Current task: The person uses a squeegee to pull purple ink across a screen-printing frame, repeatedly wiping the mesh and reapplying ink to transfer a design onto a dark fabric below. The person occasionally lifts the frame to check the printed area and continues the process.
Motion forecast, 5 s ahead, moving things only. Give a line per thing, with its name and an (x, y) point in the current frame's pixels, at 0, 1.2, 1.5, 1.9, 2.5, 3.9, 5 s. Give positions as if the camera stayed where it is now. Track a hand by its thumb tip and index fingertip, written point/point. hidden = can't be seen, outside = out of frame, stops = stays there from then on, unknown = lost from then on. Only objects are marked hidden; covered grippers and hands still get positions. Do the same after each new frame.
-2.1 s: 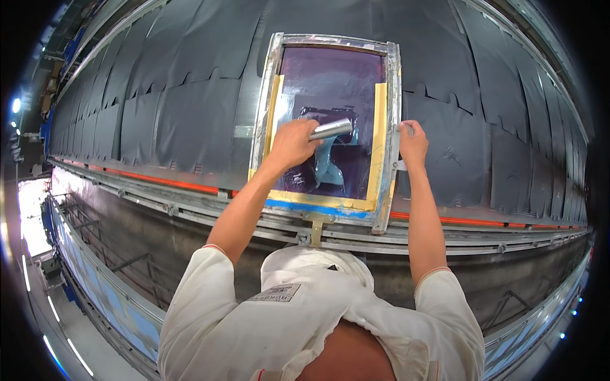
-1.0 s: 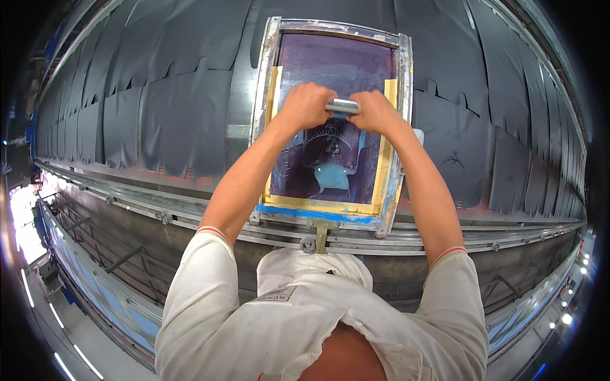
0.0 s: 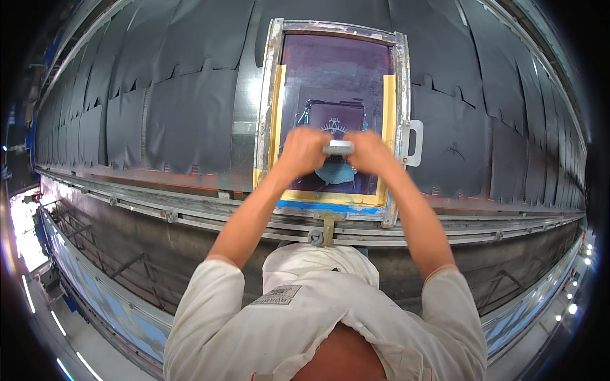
metal-handled squeegee: (337, 148) (331, 181) (336, 203) (337, 128) (334, 155) (342, 95) (337, 168)
screen-printing frame with purple mesh: (334, 119) (320, 119) (326, 114) (334, 117) stops
left hand: (324, 151)/(326, 146) (312, 189)/(323, 178) (315, 209)/(327, 199) (323, 134)/(326, 126) (323, 159)/(322, 155) (333, 103)/(330, 95) (312, 173)/(332, 160)
right hand: (349, 154)/(347, 147) (401, 114)/(400, 113) (408, 112)/(406, 112) (401, 110)/(409, 103) (347, 162)/(347, 155) (352, 107)/(353, 99) (423, 109)/(423, 113)

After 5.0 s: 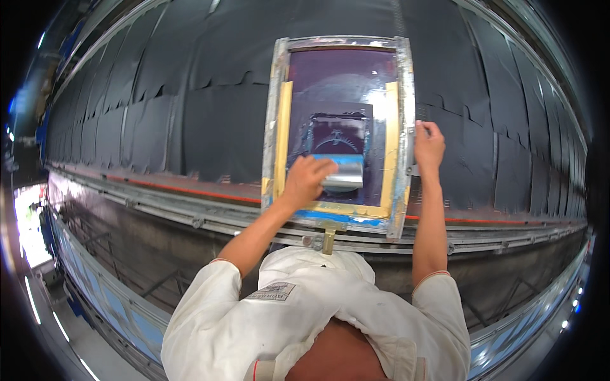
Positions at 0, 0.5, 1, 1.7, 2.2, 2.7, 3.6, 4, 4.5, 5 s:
metal-handled squeegee: (339, 175) (327, 181) (336, 172) (338, 170) (344, 127) (343, 107) (342, 137) (340, 152) (209, 168) (212, 164)
screen-printing frame with purple mesh: (339, 131) (330, 128) (336, 130) (337, 126) (337, 126) (337, 126) (336, 125) (335, 126) (221, 116) (225, 118)
left hand: (318, 180)/(334, 168) (310, 187)/(321, 176) (318, 176)/(328, 166) (326, 173)/(329, 167) (333, 133)/(332, 128) (332, 115)/(331, 107) (329, 143)/(327, 137) (320, 158)/(334, 146) (202, 171)/(203, 164) (207, 170)/(204, 164)
right hand: (418, 122)/(420, 127) (408, 124)/(408, 125) (409, 127)/(412, 129) (351, 172)/(353, 165) (354, 138)/(356, 130) (355, 121)/(355, 111) (397, 127)/(409, 115) (420, 125)/(420, 128) (292, 103)/(298, 103) (293, 111)/(301, 113)

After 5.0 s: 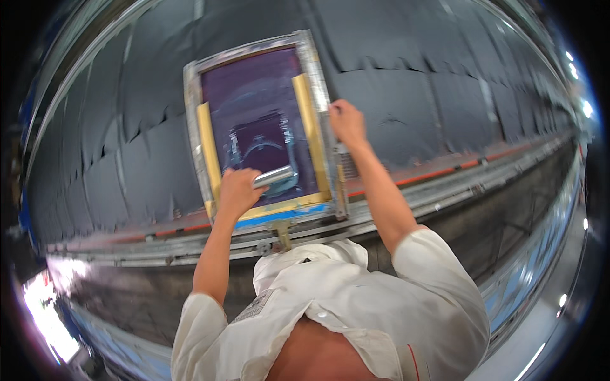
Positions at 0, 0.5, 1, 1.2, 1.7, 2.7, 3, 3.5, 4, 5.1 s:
metal-handled squeegee: (270, 179) (264, 137) (262, 113) (270, 142) (267, 125) (275, 158) (263, 123) (212, 203) (169, 204) (152, 211)
screen-printing frame with purple mesh: (261, 131) (262, 133) (262, 133) (262, 133) (262, 133) (261, 134) (265, 134) (205, 146) (162, 158) (178, 142)
left hand: (266, 188)/(261, 182) (258, 142)/(256, 139) (257, 125)/(250, 121) (263, 149)/(258, 146) (260, 135)/(253, 131) (267, 166)/(262, 162) (254, 135)/(253, 128) (201, 209)/(202, 199) (165, 208)/(163, 201) (148, 214)/(149, 201)
right hand: (330, 108)/(335, 108) (280, 136)/(278, 131) (274, 119)/(275, 113) (284, 147)/(285, 141) (279, 131)/(280, 124) (317, 115)/(325, 102) (336, 105)/(340, 108) (269, 108)/(272, 110) (210, 131)/(217, 128) (188, 145)/(201, 139)

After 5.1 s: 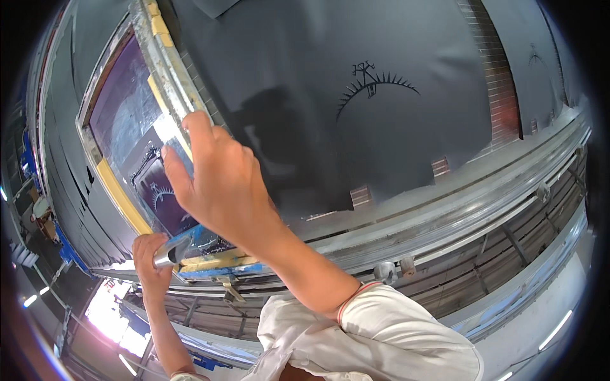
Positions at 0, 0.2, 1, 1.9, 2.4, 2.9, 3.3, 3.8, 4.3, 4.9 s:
metal-handled squeegee: (173, 252) (184, 245) (189, 216) (159, 178) (186, 211) (147, 147) (193, 229) (171, 193) (199, 245) (197, 215)
screen-printing frame with purple mesh: (152, 152) (157, 177) (167, 175) (153, 181) (153, 181) (153, 181) (153, 181) (183, 156) (167, 164) (180, 148)
left hand: (170, 256)/(163, 241) (178, 257)/(171, 241) (181, 224)/(174, 216) (156, 190)/(151, 187) (177, 215)/(171, 211) (147, 165)/(142, 160) (187, 229)/(177, 224) (164, 204)/(161, 200) (194, 248)/(183, 242) (193, 223)/(185, 218)
right hand: (171, 155)/(194, 129) (184, 148)/(204, 122) (223, 103)/(239, 83) (174, 179)/(170, 168) (197, 207)/(192, 201) (162, 153)/(162, 140) (196, 231)/(190, 208) (242, 93)/(257, 87) (201, 86)/(214, 82) (240, 84)/(249, 80)

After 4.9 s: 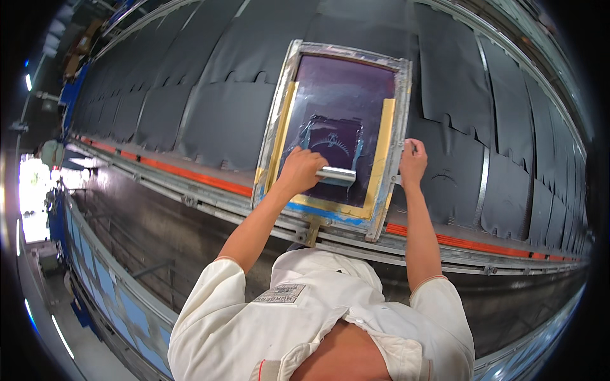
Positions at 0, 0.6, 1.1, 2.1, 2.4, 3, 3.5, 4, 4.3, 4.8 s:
metal-handled squeegee: (332, 174) (338, 129) (331, 178) (343, 117) (342, 126) (343, 124) (309, 184) (234, 153) (236, 151) (247, 116)
screen-printing frame with purple mesh: (335, 137) (333, 137) (333, 137) (333, 137) (333, 137) (336, 136) (313, 128) (243, 117) (245, 119) (246, 123)
left hand: (320, 177)/(321, 170) (327, 133)/(326, 127) (317, 173)/(318, 169) (330, 124)/(328, 119) (330, 135)/(327, 130) (330, 131)/(328, 123) (289, 189)/(302, 175) (226, 156)/(227, 150) (230, 153)/(232, 144) (236, 123)/(238, 114)
right hand: (406, 141)/(405, 143) (381, 134)/(387, 130) (342, 180)/(344, 175) (353, 132)/(353, 124) (350, 141)/(350, 134) (410, 138)/(411, 142) (389, 125)/(391, 133) (302, 114)/(306, 117) (308, 118)/(312, 120) (249, 130)/(253, 123)

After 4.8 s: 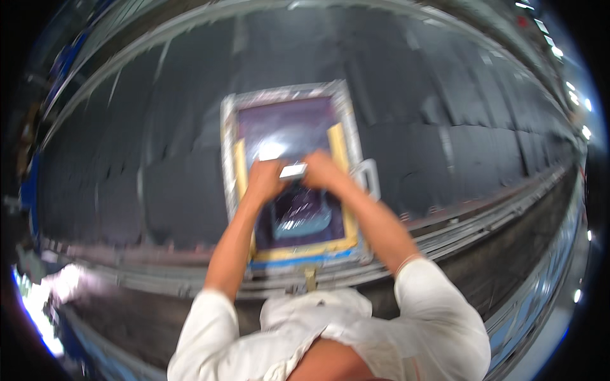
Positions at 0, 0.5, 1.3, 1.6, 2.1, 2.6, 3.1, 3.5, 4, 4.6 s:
metal-handled squeegee: (294, 171) (290, 158) (291, 157) (294, 160) (299, 188) (305, 225) (304, 245) (306, 221) (291, 163) (293, 156)
left hand: (285, 184)/(283, 173) (286, 170)/(281, 164) (287, 166)/(283, 157) (290, 172)/(286, 163) (289, 197)/(287, 190) (288, 234)/(299, 219) (291, 255)/(298, 241) (292, 233)/(299, 221) (288, 173)/(285, 168) (289, 168)/(284, 161)
right hand: (301, 186)/(301, 177) (301, 169)/(301, 159) (303, 166)/(302, 156) (306, 170)/(304, 162) (343, 166)/(350, 157) (364, 146)/(366, 148) (353, 152)/(353, 153) (361, 154)/(362, 155) (303, 173)/(304, 163) (305, 167)/(303, 158)

